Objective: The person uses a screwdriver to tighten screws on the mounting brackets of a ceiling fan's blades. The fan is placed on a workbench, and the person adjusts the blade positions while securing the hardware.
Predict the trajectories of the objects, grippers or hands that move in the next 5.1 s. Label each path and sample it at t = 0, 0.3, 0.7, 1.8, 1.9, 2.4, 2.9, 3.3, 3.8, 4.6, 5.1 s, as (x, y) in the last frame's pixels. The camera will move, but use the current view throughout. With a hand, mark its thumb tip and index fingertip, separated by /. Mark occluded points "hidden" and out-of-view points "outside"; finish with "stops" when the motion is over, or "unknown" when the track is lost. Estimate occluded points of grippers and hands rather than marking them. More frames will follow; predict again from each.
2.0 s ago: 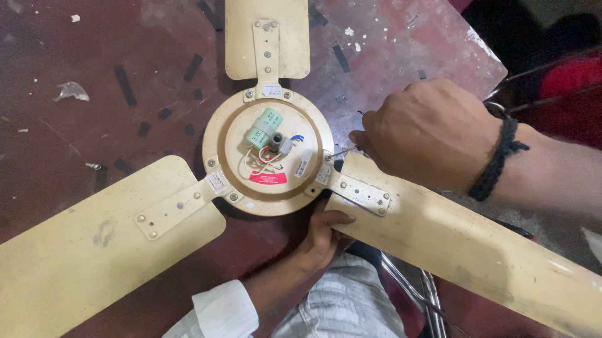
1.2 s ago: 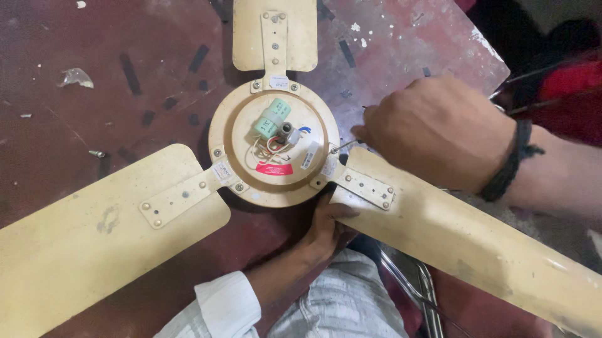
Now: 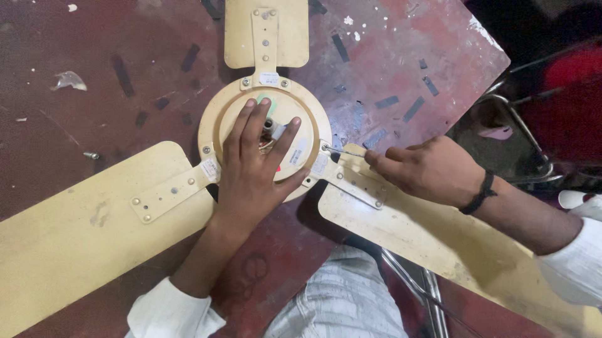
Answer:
black-handled screwdriver: (362, 156) (349, 154) (339, 156) (321, 161) (322, 160) (387, 175) (354, 121) (343, 119) (336, 124) (352, 129) (345, 147)
left hand: (306, 168)/(299, 121) (304, 163)/(299, 125) (304, 161)/(298, 127) (305, 157)/(296, 126) (305, 157)/(296, 126) (306, 162)/(300, 132) (310, 168)/(304, 138) (314, 170)/(305, 138) (314, 168)/(306, 141) (311, 162)/(303, 137) (310, 159)/(302, 135)
right hand: (389, 172)/(365, 152) (379, 177)/(348, 152) (362, 192)/(343, 156) (316, 205)/(326, 164) (313, 202)/(325, 164) (411, 181)/(383, 158) (363, 125)/(354, 118) (346, 127)/(346, 110) (339, 130)/(338, 115) (350, 134)/(364, 120) (338, 155)/(358, 147)

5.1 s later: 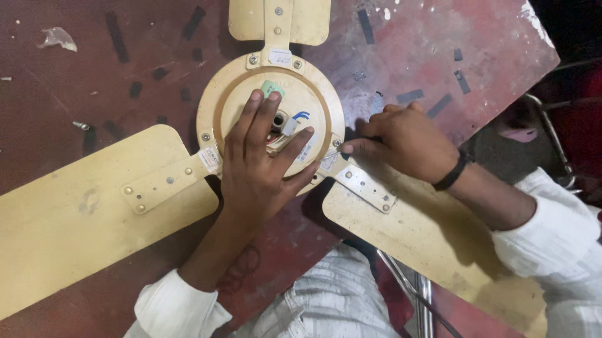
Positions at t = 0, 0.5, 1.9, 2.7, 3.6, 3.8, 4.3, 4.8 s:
cream three-blade ceiling fan: (271, 125) (275, 127) (273, 137) (282, 143) (288, 133) (287, 138) stops
black-handled screwdriver: (356, 146) (386, 140) (394, 287) (382, 300) (390, 277) (373, 234) (307, 150) (317, 161)
left hand: (316, 157)/(310, 129) (318, 163)/(312, 131) (168, 237)/(176, 200) (149, 235)/(185, 194) (158, 227)/(188, 186) (162, 231)/(187, 190) (165, 228)/(182, 190) (161, 212)/(181, 180)
right hand: (346, 155)/(370, 148) (371, 160)/(387, 136) (391, 285)/(392, 256) (388, 289)/(375, 273) (368, 267)/(371, 241) (360, 229)/(356, 189) (294, 163)/(289, 97) (296, 153)/(279, 117)

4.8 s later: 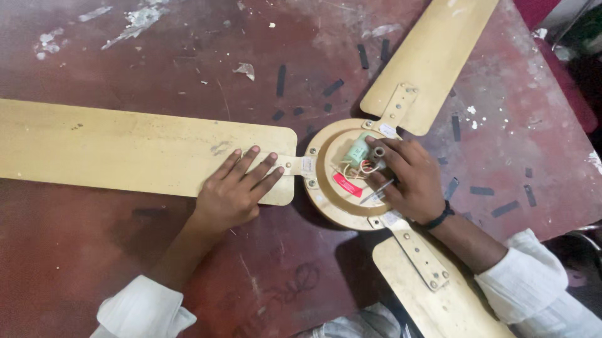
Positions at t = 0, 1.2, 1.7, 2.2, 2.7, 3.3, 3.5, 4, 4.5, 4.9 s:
cream three-blade ceiling fan: (359, 174) (361, 182) (359, 187) (363, 171) stops
black-handled screwdriver: (388, 184) (390, 208) (402, 220) (428, 230) (401, 230) (398, 241) (405, 240) (403, 240) (408, 242) (404, 238)
small metal screw: (232, 110) (232, 110) (315, 158) (379, 195) (369, 221) (370, 217) stops
left hand: (253, 190)/(279, 169) (250, 236)/(261, 217) (253, 244)/(266, 230) (393, 228)/(380, 184) (357, 232)/(354, 219) (367, 232)/(362, 221) (364, 235)/(362, 221) (367, 236)/(369, 222) stops
right hand: (372, 175)/(371, 141) (374, 194)/(381, 171) (384, 212)/(408, 178) (407, 239)/(405, 221) (391, 239)/(386, 227) (390, 246)/(381, 230) (389, 235)/(381, 227) (379, 242)/(386, 228) (385, 239)/(385, 228) (380, 243)/(385, 227)

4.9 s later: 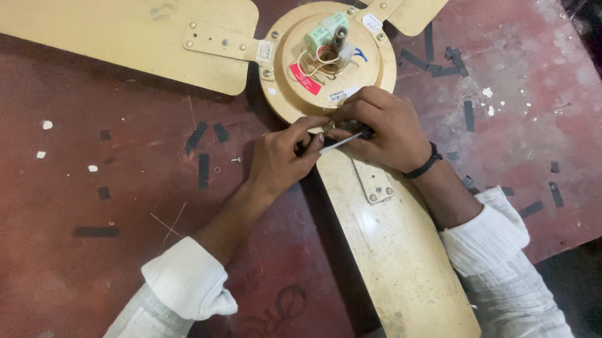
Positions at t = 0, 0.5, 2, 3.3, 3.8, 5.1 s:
black-handled screwdriver: (357, 135) (352, 136) (357, 128) (404, 86) (378, 109) (362, 126)
small metal screw: (331, 125) (329, 128) (320, 125) (363, 99) (339, 123) (329, 124)
left hand: (321, 139)/(322, 118) (318, 135)/(320, 115) (312, 127)/(315, 112) (315, 138)/(321, 133) (315, 134)/(317, 124) (316, 136)/(323, 117)
right hand: (332, 140)/(337, 119) (336, 141)/(333, 121) (337, 124)/(339, 112) (367, 103)/(370, 95) (347, 125)/(344, 113) (342, 134)/(338, 116)

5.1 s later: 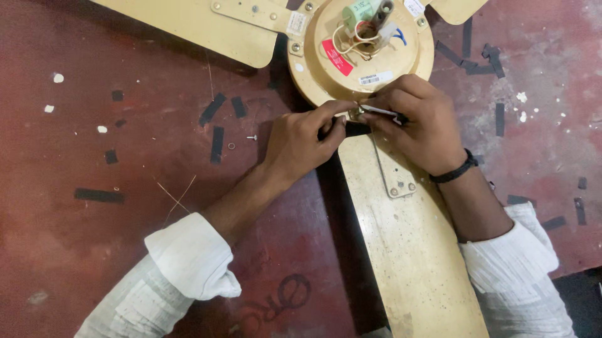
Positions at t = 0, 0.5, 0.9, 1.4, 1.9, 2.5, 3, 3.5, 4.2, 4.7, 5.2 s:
black-handled screwdriver: (393, 115) (387, 120) (412, 72) (446, 59) (564, 16) (474, 40) (427, 45) (433, 41) (428, 47) (436, 57) (431, 58)
small metal screw: (358, 110) (361, 112) (362, 110) (362, 110) (362, 110) (362, 110) (366, 108) (367, 106) (417, 89) (427, 91) (436, 94)
left hand: (342, 121)/(352, 101) (343, 122)/(351, 100) (343, 121)/(354, 96) (341, 119)/(351, 100) (350, 117)/(352, 75) (356, 117)/(358, 83) (363, 119)/(363, 103) (364, 119)/(361, 104) (357, 118)/(356, 100) stops
right hand: (370, 121)/(369, 102) (365, 128)/(365, 101) (410, 98)/(423, 72) (438, 84)/(456, 17) (575, 11)/(552, 19) (445, 83)/outside (415, 54)/outside (412, 51)/outside (435, 51)/outside (419, 63)/(445, 24) (435, 45)/(440, 1)

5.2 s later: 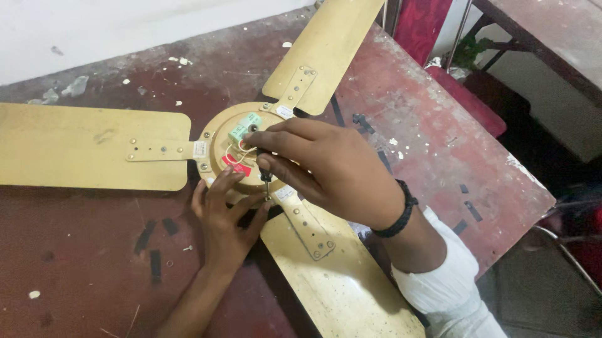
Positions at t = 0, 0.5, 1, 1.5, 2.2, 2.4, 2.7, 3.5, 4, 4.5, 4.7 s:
black-handled screwdriver: (265, 172) (268, 172) (267, 173) (272, 171) (278, 165) (280, 169) (279, 167) (279, 179) (272, 177) (274, 172) (276, 177)
small metal screw: (268, 198) (256, 202) (258, 201) (262, 201) (273, 195) (275, 196) (272, 196) (250, 205) (243, 206) (245, 205) (250, 202)
right hand: (265, 164)/(253, 143) (258, 177)/(280, 154) (259, 175)/(261, 150) (284, 164)/(278, 142) (283, 159)/(278, 137) (284, 164)/(281, 143) (295, 162)/(279, 142) (294, 178)/(293, 153) (283, 177)/(290, 148) (299, 163)/(289, 141) (297, 170)/(286, 151)

